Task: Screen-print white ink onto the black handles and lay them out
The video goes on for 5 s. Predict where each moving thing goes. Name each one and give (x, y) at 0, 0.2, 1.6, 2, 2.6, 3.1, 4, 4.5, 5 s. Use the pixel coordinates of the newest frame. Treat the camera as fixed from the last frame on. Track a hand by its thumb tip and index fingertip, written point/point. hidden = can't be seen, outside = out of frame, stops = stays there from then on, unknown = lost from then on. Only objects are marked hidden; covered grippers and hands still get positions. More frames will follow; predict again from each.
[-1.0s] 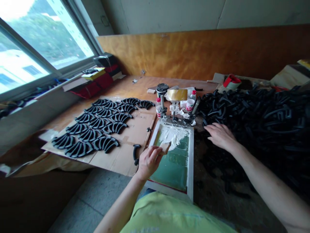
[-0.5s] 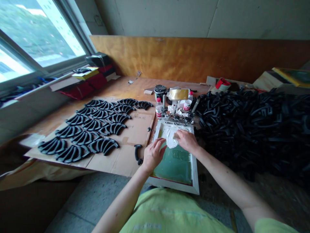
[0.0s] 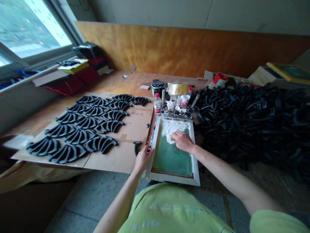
green mesh printing screen frame: (173, 150) (173, 151) (176, 128) (173, 128) (169, 130) (187, 121) stops
small wooden squeegee: (171, 137) (175, 139) (178, 109) stops
white tissue: hidden hidden hidden (192, 115) (206, 117) (197, 151) (173, 152) stops
left hand: (153, 149)/(152, 148) (153, 149)/(152, 148) (148, 115)/(150, 117) unknown
right hand: (177, 138)/(174, 139) (177, 141)/(175, 142) (233, 109)/(227, 103) (197, 113)/(195, 111) (209, 120)/(207, 108) (206, 141)/(207, 129) (171, 167)/(176, 145) (173, 167)/(179, 142) (172, 167)/(177, 144)

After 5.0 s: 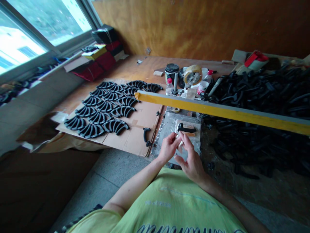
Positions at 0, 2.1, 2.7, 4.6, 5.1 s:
left hand: (183, 138)/(178, 143) (168, 127)/(165, 130) (184, 136)/(183, 139) unknown
right hand: (176, 157)/(184, 134) (203, 128)/(199, 126) (187, 143)/(183, 140) (210, 103)/(207, 102) (199, 97)/(198, 99)

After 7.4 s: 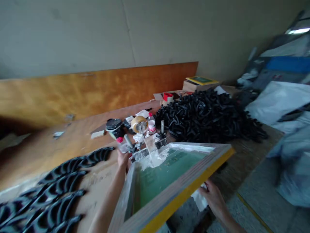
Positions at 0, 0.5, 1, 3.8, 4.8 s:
crumpled white tissue: (200, 198) (199, 192) (192, 187) (186, 194) (165, 209)
clear bottle with red cap: (124, 149) (105, 156) hidden (124, 149) (124, 149)
black curved handle: hidden (166, 213) (166, 213) (166, 213) (161, 225)
left hand: (131, 151)/(124, 148) (120, 153)/(109, 152) unknown
right hand: (197, 187)/(196, 181) (197, 189)/(197, 186) (194, 183)/(191, 184) (188, 192)/(185, 190) (172, 215)/(160, 216)

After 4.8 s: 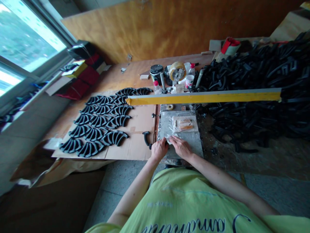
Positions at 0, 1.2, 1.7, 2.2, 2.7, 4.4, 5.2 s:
green mesh printing screen frame: (196, 98) (196, 98) (196, 98) (196, 98) (196, 98) (186, 121) (180, 133)
small wooden squeegee: (180, 89) (180, 89) (180, 89) (180, 89) (180, 89) (180, 89) (179, 116)
crumpled white tissue: (172, 138) (200, 96) hidden hidden hidden hidden hidden
black curved handle: (166, 144) hidden hidden (166, 141) (203, 131) hidden hidden
black curved handle: hidden hidden hidden (207, 115) (224, 122) hidden hidden
left hand: (166, 145)/(166, 144) (163, 145)/(163, 146) (161, 149)/(160, 146) (165, 145)/(163, 145) (207, 134)/(202, 128) (147, 112)/(156, 114) (162, 133)/(161, 129)
right hand: (175, 144)/(167, 140) (199, 98)/(197, 96) unknown

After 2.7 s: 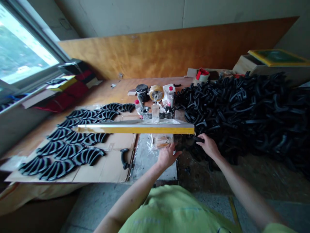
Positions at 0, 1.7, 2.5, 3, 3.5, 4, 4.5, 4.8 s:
green mesh printing screen frame: (143, 127) (148, 143) (150, 153) (151, 153) (145, 155) (155, 125) (164, 123) (164, 123)
small wooden squeegee: (155, 112) (155, 112) (153, 134) (148, 142) (142, 114) stops
black curved handle: (197, 140) hidden hidden hidden hidden (160, 141) (139, 153) (134, 155)
left hand: (179, 152)/(176, 146) (114, 133)/(128, 133) (136, 151)/(138, 147) (136, 151)/(138, 147) (126, 145)/(132, 142) (121, 129)/(129, 128) (138, 152)/(141, 155) (132, 156)/(136, 154)
right hand: (198, 142)/(197, 138) (181, 129)/(181, 127) (158, 133)/(157, 133) (156, 143)/(155, 145) (162, 115)/(164, 107) (166, 142)/(164, 139) (142, 168)/(141, 162) (152, 158)/(153, 154)

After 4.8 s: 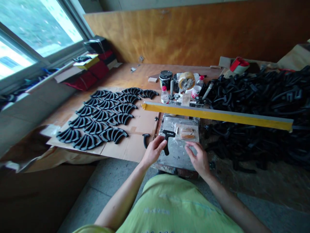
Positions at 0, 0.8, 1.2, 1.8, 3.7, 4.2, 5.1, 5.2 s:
green mesh printing screen frame: (206, 114) (206, 114) (206, 114) (206, 114) (188, 138) (183, 143) (185, 144) (189, 138)
small wooden squeegee: (186, 100) (186, 100) (186, 100) (186, 100) (186, 100) (185, 120) (189, 108) (190, 102)
black curved handle: (167, 141) (144, 138) (151, 137) (138, 142) hidden (144, 134) stops
left hand: (166, 142)/(167, 141) (144, 139)/(145, 143) (150, 141)/(152, 140) (138, 141)/(139, 145) (156, 123)/(162, 124) (163, 139)/(162, 134) (160, 131)/(161, 128) (158, 123)/(162, 123)
right hand: (187, 148)/(185, 144) (196, 154)/(192, 141) (186, 152)/(183, 149) (211, 145)/(211, 144) unknown

